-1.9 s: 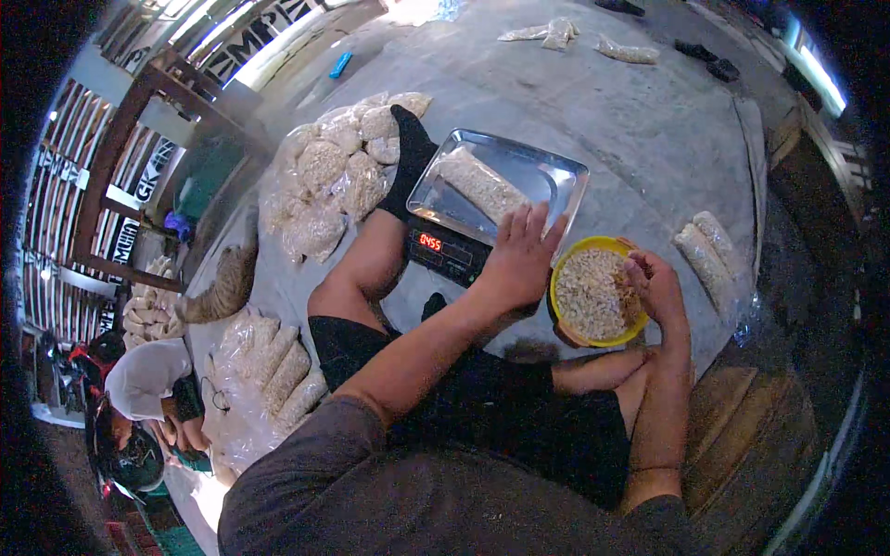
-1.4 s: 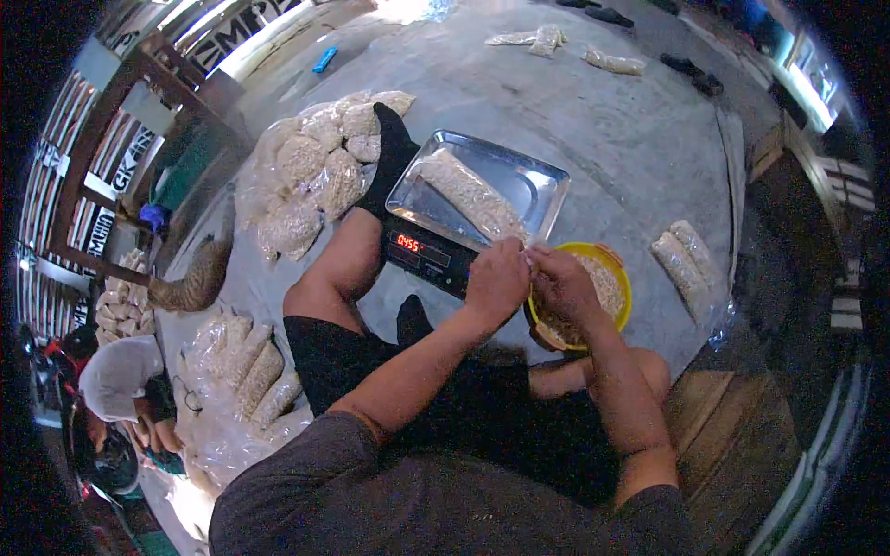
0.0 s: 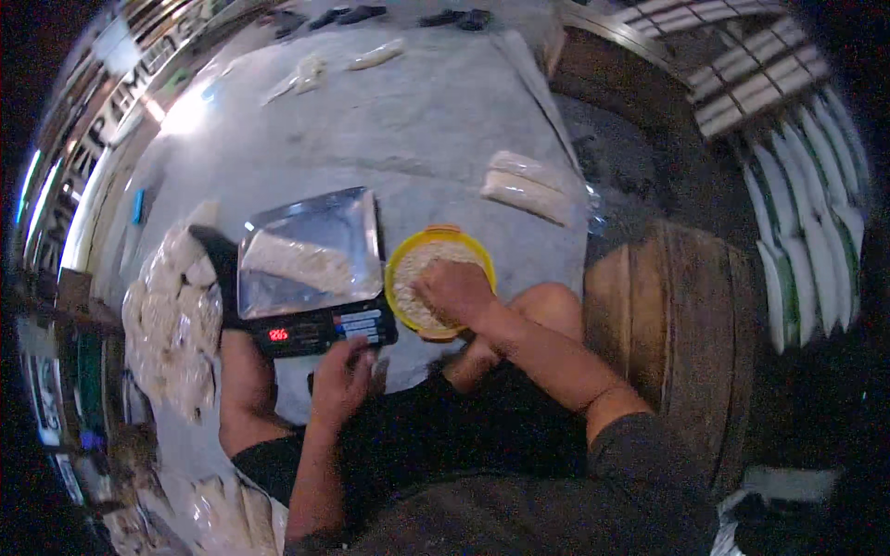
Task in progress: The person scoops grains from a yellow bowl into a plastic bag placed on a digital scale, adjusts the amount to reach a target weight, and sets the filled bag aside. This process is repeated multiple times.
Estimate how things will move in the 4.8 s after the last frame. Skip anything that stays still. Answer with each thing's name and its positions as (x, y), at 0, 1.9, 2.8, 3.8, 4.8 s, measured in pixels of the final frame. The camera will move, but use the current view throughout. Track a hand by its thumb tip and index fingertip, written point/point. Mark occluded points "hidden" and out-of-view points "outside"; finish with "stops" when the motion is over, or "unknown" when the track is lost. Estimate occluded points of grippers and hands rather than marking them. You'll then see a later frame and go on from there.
long clear bag of grains: (299, 263) (202, 497) (207, 486) stops
long clear bag of grains: (526, 196) (526, 196) (297, 262) (303, 267) (286, 268)
long clear bag of grains: (533, 171) (533, 171) (533, 171) (536, 176) (576, 190)
left hand: (367, 356)/(362, 342) (218, 550)/(213, 552) (381, 257)/(373, 255) (427, 429)/(423, 395) (378, 278)/(375, 270)
right hand: (419, 281)/(432, 278) (448, 225)/(450, 236) (413, 258)/(403, 249) (567, 164)/(572, 163) (566, 106)/(571, 92)

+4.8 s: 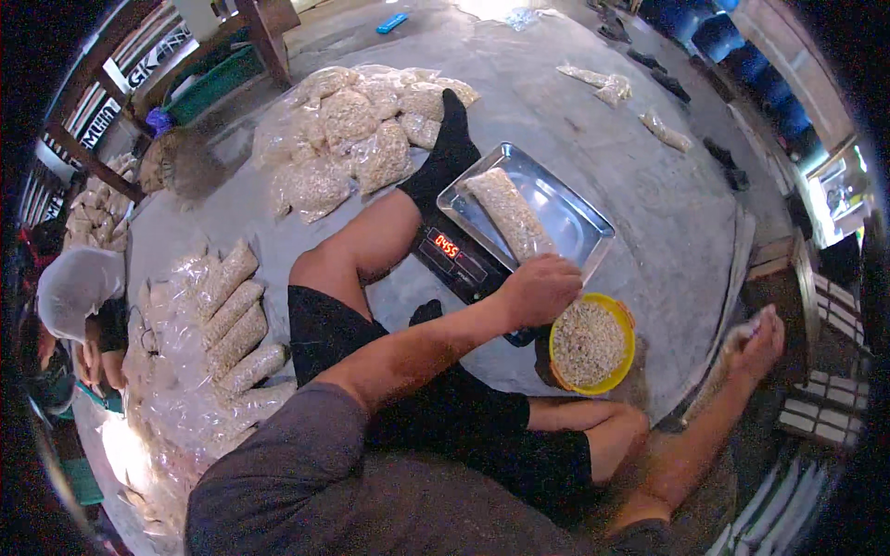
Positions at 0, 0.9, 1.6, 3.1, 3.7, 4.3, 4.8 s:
long clear bag of grains: (509, 215) (521, 224) (524, 225) (518, 228) (518, 217) (269, 295) (247, 351)
long clear bag of grains: (715, 375) (639, 276) (639, 276) (639, 276) (639, 276) (643, 283) (599, 259)
left hand: (572, 302)/(574, 294) (558, 295)/(559, 288) (562, 284)/(559, 276) (540, 407)/(560, 381) (556, 301)/(569, 284) (231, 221)/(237, 222) (177, 328)/(170, 333)
right hand: (756, 319)/(764, 312) (565, 314)/(566, 295) (542, 296)/(546, 293) (665, 345)/(661, 364) (649, 334)/(641, 343) (674, 324)/(673, 327) (749, 217)/(737, 229)

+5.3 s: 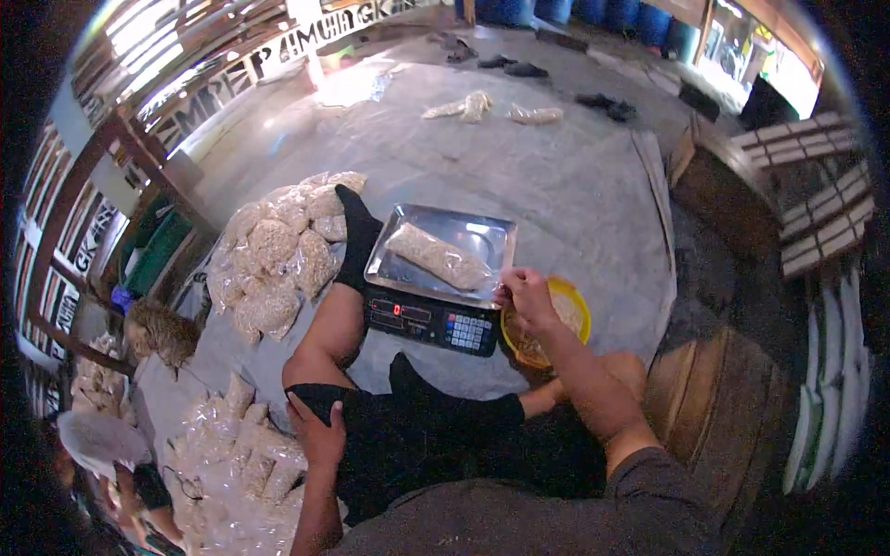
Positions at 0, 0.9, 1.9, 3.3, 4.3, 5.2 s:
long clear bag of grains: (439, 259) (434, 260) (420, 264) (414, 248) (327, 246) (235, 430)
left hand: (332, 406)/(291, 396) (518, 302)/(509, 283) (267, 402)/(259, 406) (461, 296)/(467, 275) (281, 277)/(272, 251) (230, 450)/(229, 447)
right hand: (505, 268)/(502, 275) (525, 310)/(521, 305) (541, 271)/(544, 271) (561, 250)/(562, 259) (573, 266)/(559, 273) (596, 278)/(592, 291)

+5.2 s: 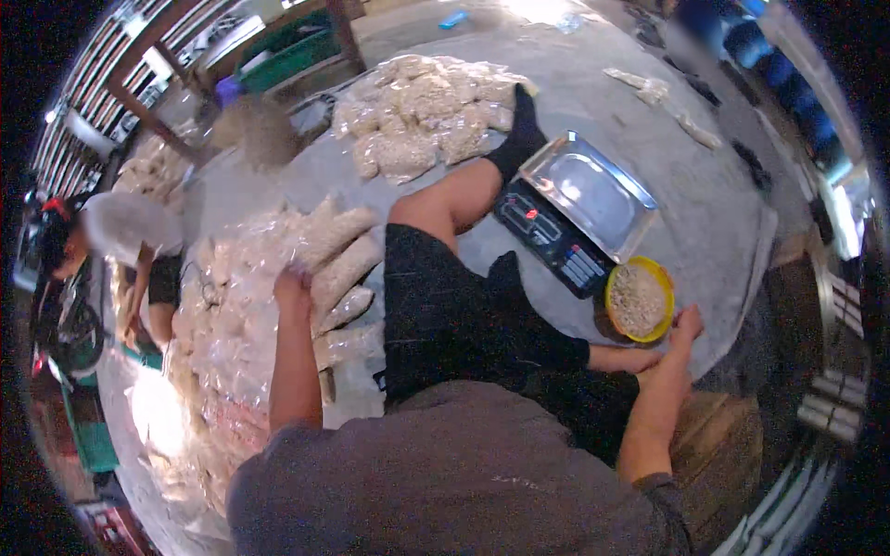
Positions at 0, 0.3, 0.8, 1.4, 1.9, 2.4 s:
left hand: (306, 255)/(305, 252) (317, 264)/(313, 258) (279, 155)/(282, 143) (483, 182)/(489, 163) (602, 141)/(606, 125) (675, 198)/(681, 193)
right hand: (700, 309)/(691, 316) (698, 300)/(697, 309) (723, 285)/(713, 289) (753, 414)/(770, 400) (724, 488)/(738, 486) (722, 485)/(737, 486)

